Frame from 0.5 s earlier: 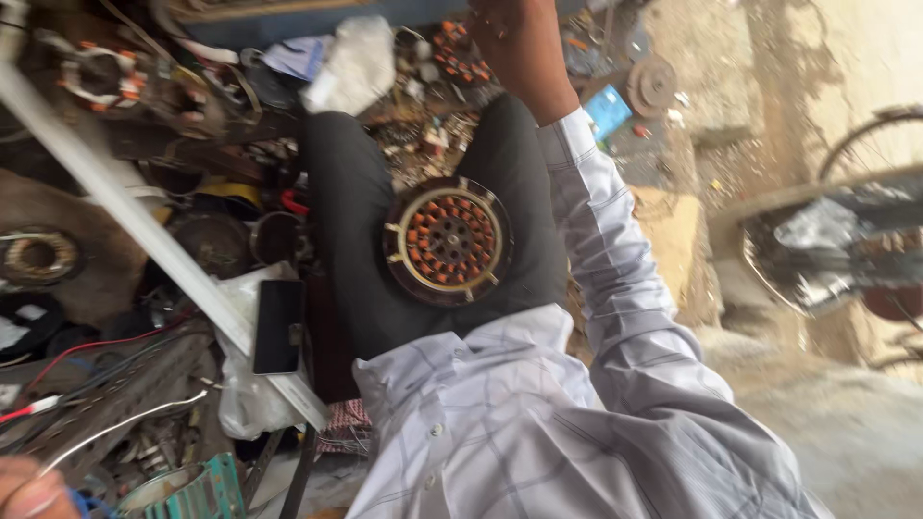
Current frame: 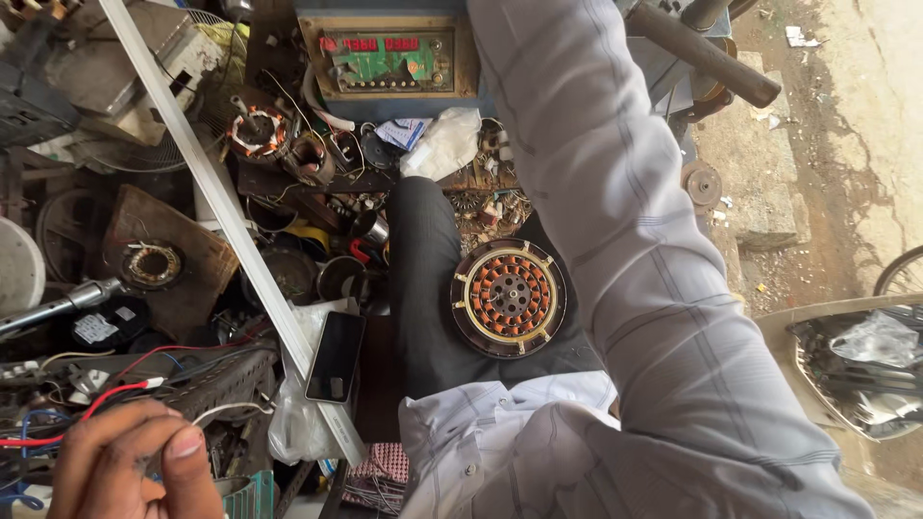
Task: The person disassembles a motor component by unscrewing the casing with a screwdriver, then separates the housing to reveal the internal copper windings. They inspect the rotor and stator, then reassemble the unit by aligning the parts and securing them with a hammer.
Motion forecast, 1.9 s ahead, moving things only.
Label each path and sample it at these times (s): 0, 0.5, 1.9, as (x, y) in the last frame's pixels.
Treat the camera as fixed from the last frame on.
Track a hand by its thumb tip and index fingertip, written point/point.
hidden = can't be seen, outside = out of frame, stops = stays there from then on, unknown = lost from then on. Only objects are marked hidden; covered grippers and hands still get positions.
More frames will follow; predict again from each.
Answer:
white electrical wire: (224, 409) (191, 403) (237, 350)
left hand: (183, 421)/(176, 433) (144, 426)/(167, 425) (209, 353)/(196, 351)

